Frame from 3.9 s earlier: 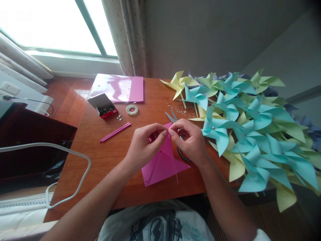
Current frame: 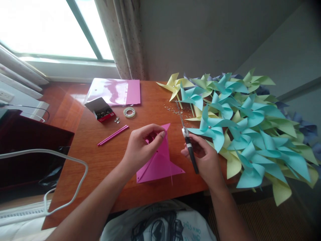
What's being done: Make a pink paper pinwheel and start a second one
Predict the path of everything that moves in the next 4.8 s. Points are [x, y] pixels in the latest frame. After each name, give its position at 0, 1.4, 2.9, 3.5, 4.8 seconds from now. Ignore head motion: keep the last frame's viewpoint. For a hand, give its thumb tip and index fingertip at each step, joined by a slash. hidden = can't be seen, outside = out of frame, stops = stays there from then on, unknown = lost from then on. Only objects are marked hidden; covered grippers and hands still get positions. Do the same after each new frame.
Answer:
pink square pinwheel paper: [159, 158] [155, 156] [158, 157] [156, 158] [167, 140]
black and white scissors: [187, 139] [180, 131] [171, 116] stops
left hand: [166, 134]/[166, 136] [167, 135]/[161, 136] [163, 135]/[164, 134] [165, 133]/[162, 136] [146, 119]/[145, 116]
right hand: [181, 151]/[185, 136] [183, 144]/[185, 132] [168, 136]/[167, 137] [167, 138]/[166, 140] [183, 126]/[183, 127]

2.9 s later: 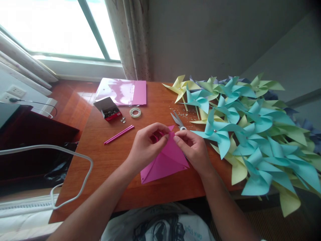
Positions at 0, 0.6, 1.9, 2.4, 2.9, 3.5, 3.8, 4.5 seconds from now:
pink square pinwheel paper: [164, 158] [162, 159] [172, 142] stops
left hand: [169, 136]/[170, 136] [171, 135]/[168, 138] [153, 120]/[151, 117] [121, 106]/[119, 104] unknown
right hand: [174, 138]/[173, 139] [173, 139]/[171, 141] [189, 128]/[188, 130] [188, 131]/[189, 124] [188, 131]/[187, 124] [187, 132]/[186, 124] [186, 132]/[186, 124] [184, 135]/[182, 129]

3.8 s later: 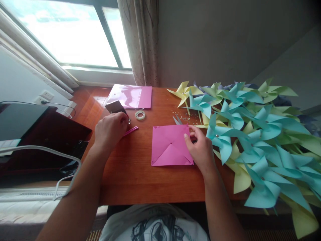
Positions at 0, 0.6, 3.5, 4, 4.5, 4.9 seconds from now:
small metal pin: hidden [137, 118] hidden hidden [174, 140] [177, 137]
left hand: [129, 120]/[128, 121] [139, 120]/[138, 118] unknown

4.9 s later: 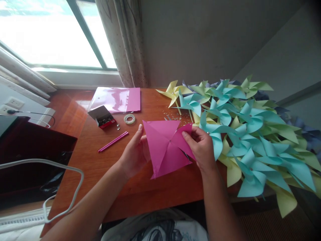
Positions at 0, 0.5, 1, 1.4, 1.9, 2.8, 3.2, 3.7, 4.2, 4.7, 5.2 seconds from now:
pink square pinwheel paper: [168, 144] [168, 144] [168, 144] [168, 144] [167, 144] [156, 137] stops
small metal pin: [170, 141] [169, 140] [169, 140] [169, 141] [167, 141] [161, 137] stops
left hand: [148, 125]/[163, 133] [160, 141]/[163, 139] [161, 143]/[164, 139] [161, 143]/[163, 139] [160, 142]/[162, 138] [156, 139]/[155, 139] [155, 138]/[154, 139] [155, 139]/[154, 139] [154, 138]/[151, 140] [154, 138]/[152, 139] [155, 137]/[155, 137]
right hand: [183, 132]/[183, 130] [183, 132]/[182, 130] [183, 132]/[182, 130] [182, 133]/[182, 131] [183, 132]/[183, 128] [150, 165]/[144, 160] [146, 172]/[146, 165] [148, 169]/[149, 168] [149, 165]/[150, 167] [151, 158]/[154, 162] [159, 156]/[153, 157]

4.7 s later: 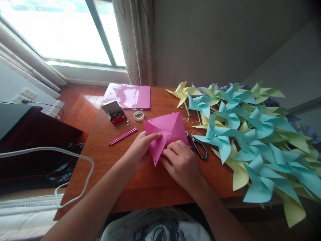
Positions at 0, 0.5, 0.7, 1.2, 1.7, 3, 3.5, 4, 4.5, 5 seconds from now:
left hand: [165, 135]/[163, 135] [167, 134]/[166, 134] [168, 133]/[167, 134] [169, 134]/[169, 135] [169, 135]/[170, 135] [173, 142]/[171, 136] [174, 143]/[171, 136] [175, 142]/[170, 134] [168, 136]/[161, 129] [168, 137]/[161, 132]
right hand: [161, 154]/[163, 158] [170, 153]/[164, 152] [176, 143]/[173, 145] [180, 140]/[177, 142] [179, 139]/[177, 141] [178, 142]/[175, 144] [177, 142]/[175, 144] [178, 141]/[175, 145] [185, 141]/[182, 141] [179, 160]/[175, 160]

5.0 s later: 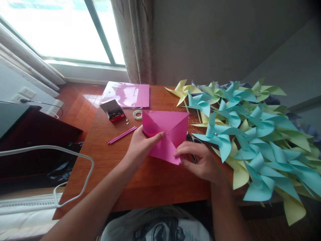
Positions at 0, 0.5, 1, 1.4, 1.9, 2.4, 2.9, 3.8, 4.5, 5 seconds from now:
left hand: [167, 136]/[160, 130] [171, 138]/[164, 134] [172, 139]/[166, 135] [173, 141]/[168, 135] [173, 139]/[167, 134] [169, 136]/[165, 132] [170, 137]/[165, 134] [172, 139]/[167, 132] [174, 138]/[168, 130] [171, 139]/[165, 134]
right hand: [179, 158]/[174, 158] [172, 143]/[172, 147] [173, 141]/[173, 146] [175, 141]/[175, 145] [174, 141]/[174, 145] [197, 128]/[200, 125] [185, 140]/[182, 138] [177, 143]/[167, 140] [178, 141]/[169, 139] [177, 142]/[169, 139]

